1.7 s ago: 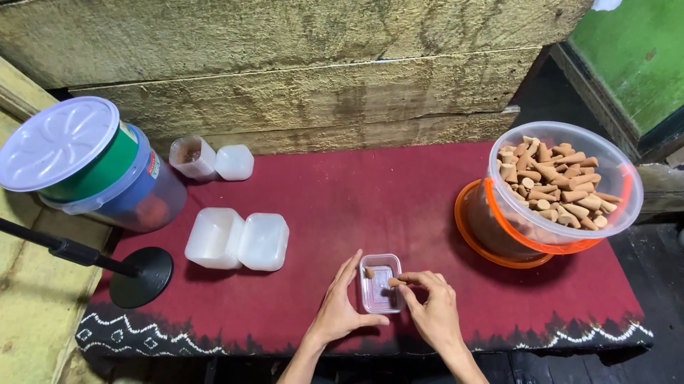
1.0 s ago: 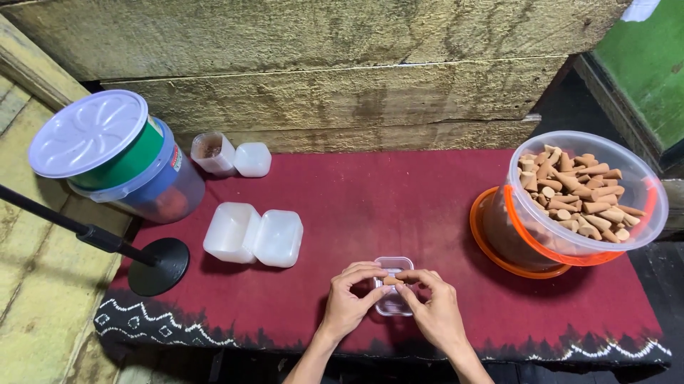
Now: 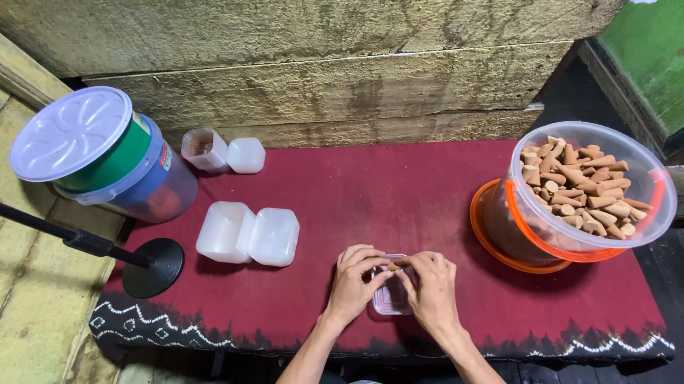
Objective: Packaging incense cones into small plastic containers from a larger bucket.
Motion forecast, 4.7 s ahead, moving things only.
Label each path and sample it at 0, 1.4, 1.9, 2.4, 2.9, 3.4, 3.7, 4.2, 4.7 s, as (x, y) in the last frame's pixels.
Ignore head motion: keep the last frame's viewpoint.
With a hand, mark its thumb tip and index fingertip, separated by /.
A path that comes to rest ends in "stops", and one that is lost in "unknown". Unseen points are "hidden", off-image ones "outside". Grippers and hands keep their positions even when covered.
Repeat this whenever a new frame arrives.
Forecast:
brown incense cone: (393, 267) (386, 270) (386, 265) (383, 263) (386, 265) (404, 266) (417, 266) (445, 268) hidden
left hand: (391, 273)/(389, 264) (378, 271)/(379, 265) (378, 270)/(378, 268) (377, 270)/(375, 268) (379, 268)/(376, 257) (414, 273)/(405, 258) (458, 278)/(455, 263) (569, 273)/(565, 252) (594, 203)/(600, 189)
right hand: (395, 272)/(396, 262) (393, 270)/(391, 268) (389, 268)/(391, 264) (390, 268)/(393, 266) (388, 270)/(394, 270) (409, 277)/(413, 272) (452, 289)/(456, 269) (580, 289)/(585, 268) (630, 213)/(637, 201)

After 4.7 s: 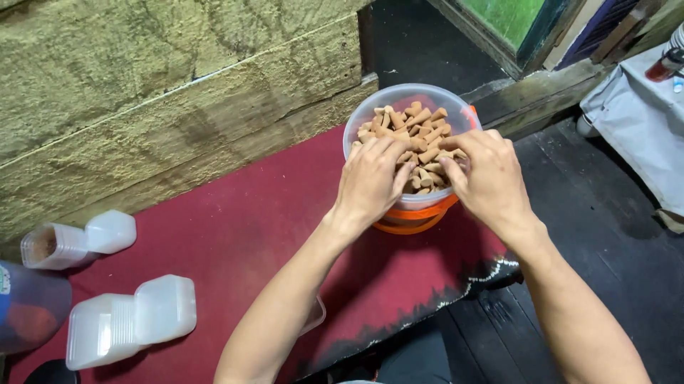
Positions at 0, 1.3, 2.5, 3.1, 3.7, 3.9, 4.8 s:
brown incense cone: hidden (421, 140) (285, 276) (278, 295) stops
left hand: (411, 165)/(411, 150) (414, 145)/(419, 137) (282, 285)/(279, 279) (274, 307)/(273, 301) stops
right hand: (442, 162)/(442, 149) (423, 144)/(420, 130) (298, 285)/(290, 274) (285, 304)/(283, 293) (286, 296)/(286, 293) (285, 295)/(285, 294) (285, 301)/(283, 288)

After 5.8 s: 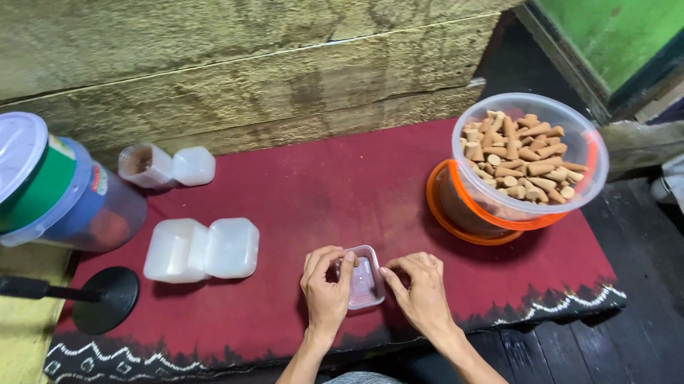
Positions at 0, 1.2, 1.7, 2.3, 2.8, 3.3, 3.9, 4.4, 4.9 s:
brown incense cone: hidden hidden hidden (522, 137) (458, 208) (369, 262) (359, 259) stops
left hand: (349, 255)/(350, 259) (505, 147)/(509, 128) (510, 142)/(509, 136) (521, 139)/(522, 134) (458, 215)/(461, 208) (366, 269)/(369, 262) (352, 270)/(352, 264) (360, 262)/(357, 258) (358, 262)/(358, 259)
right hand: (381, 271)/(386, 273) (531, 159)/(537, 151) (515, 152)/(518, 146) (515, 156)/(524, 146) (453, 223)/(453, 211) (370, 272)/(367, 263) (359, 275)/(360, 265) (364, 268)/(367, 260) (362, 263)/(366, 259)

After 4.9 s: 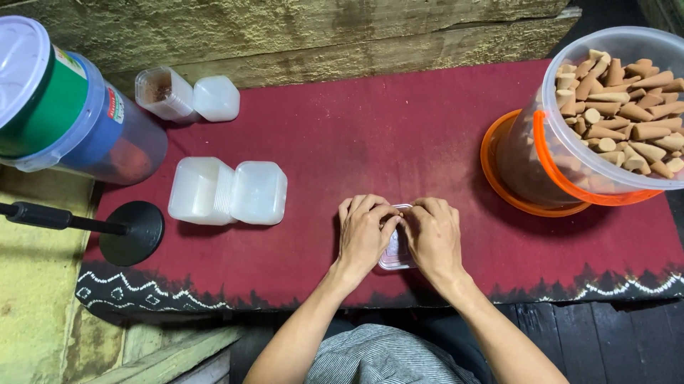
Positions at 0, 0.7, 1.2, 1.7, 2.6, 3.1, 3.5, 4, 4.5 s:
tan incense cone: hidden hidden hidden hidden hidden hidden hidden (614, 98) (532, 178)
left hand: (397, 220)/(397, 217) (401, 218)/(395, 210) (446, 213)/(438, 199) (484, 222)/(483, 208) (589, 101)/(588, 91) (566, 90)/(561, 92) (557, 103)/(561, 93) (608, 105)/(609, 90) (531, 190)/(535, 172)
right hand: (400, 222)/(406, 219) (404, 224)/(414, 220) (449, 223)/(458, 215) (486, 235)/(492, 221) (611, 123)/(617, 110) (585, 103)/(591, 96) (578, 105)/(591, 97) (614, 109)/(633, 96) (533, 197)/(540, 175)

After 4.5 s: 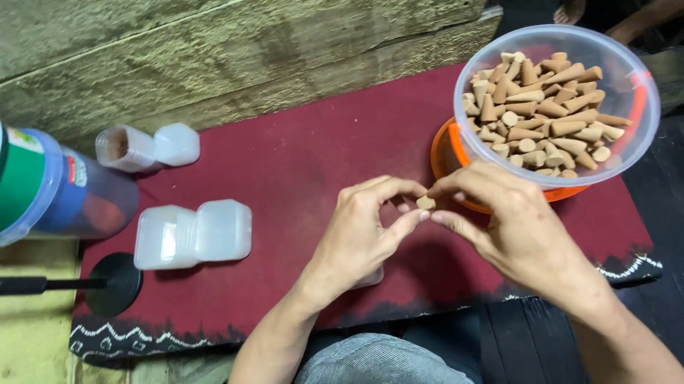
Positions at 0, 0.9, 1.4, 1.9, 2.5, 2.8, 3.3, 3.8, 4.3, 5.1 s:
tan incense cone: (425, 203) (325, 292) (347, 278) (345, 269) (345, 261) (344, 255) stops
left hand: (425, 214)/(428, 195) (332, 302)/(330, 284) (343, 290)/(340, 278) (344, 279)/(342, 269) (346, 271)/(343, 261) (345, 265)/(343, 253) (345, 258)/(341, 249) (343, 257)/(339, 249) (344, 259)/(337, 249) (333, 253)/(332, 248)
right hand: (427, 221)/(432, 199) (333, 299)/(328, 289) (338, 286)/(342, 272) (343, 276)/(346, 266) (345, 269)/(346, 261) (345, 263)/(345, 252) (345, 255)/(348, 244) stops

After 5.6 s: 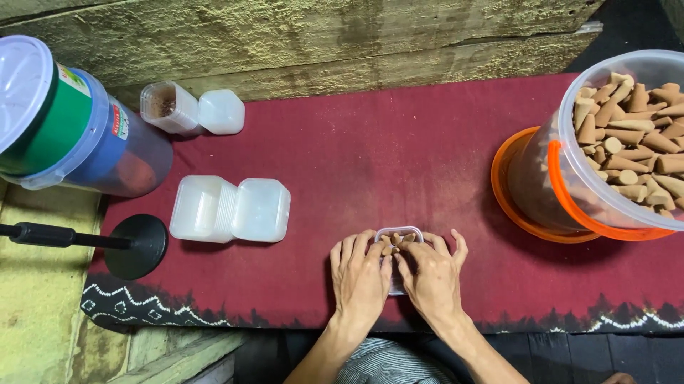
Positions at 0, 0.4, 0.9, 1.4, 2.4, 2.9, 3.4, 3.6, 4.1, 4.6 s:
left hand: (387, 256)/(385, 245) (389, 252)/(388, 243) (389, 253)/(389, 242) (410, 256)/(401, 239) (395, 246)/(395, 242) (396, 248)/(393, 240) (395, 249)/(394, 244) (395, 256)/(389, 246) (389, 258)/(385, 251) (388, 253)/(385, 248)
right hand: (399, 255)/(399, 247) (400, 256)/(399, 248) (400, 254)/(403, 242) (414, 253)/(417, 241) (411, 245)/(414, 239) (407, 242)/(413, 240) (408, 248)/(414, 237) (409, 249)/(416, 234) (412, 244)/(416, 236) (417, 246)/(417, 241)

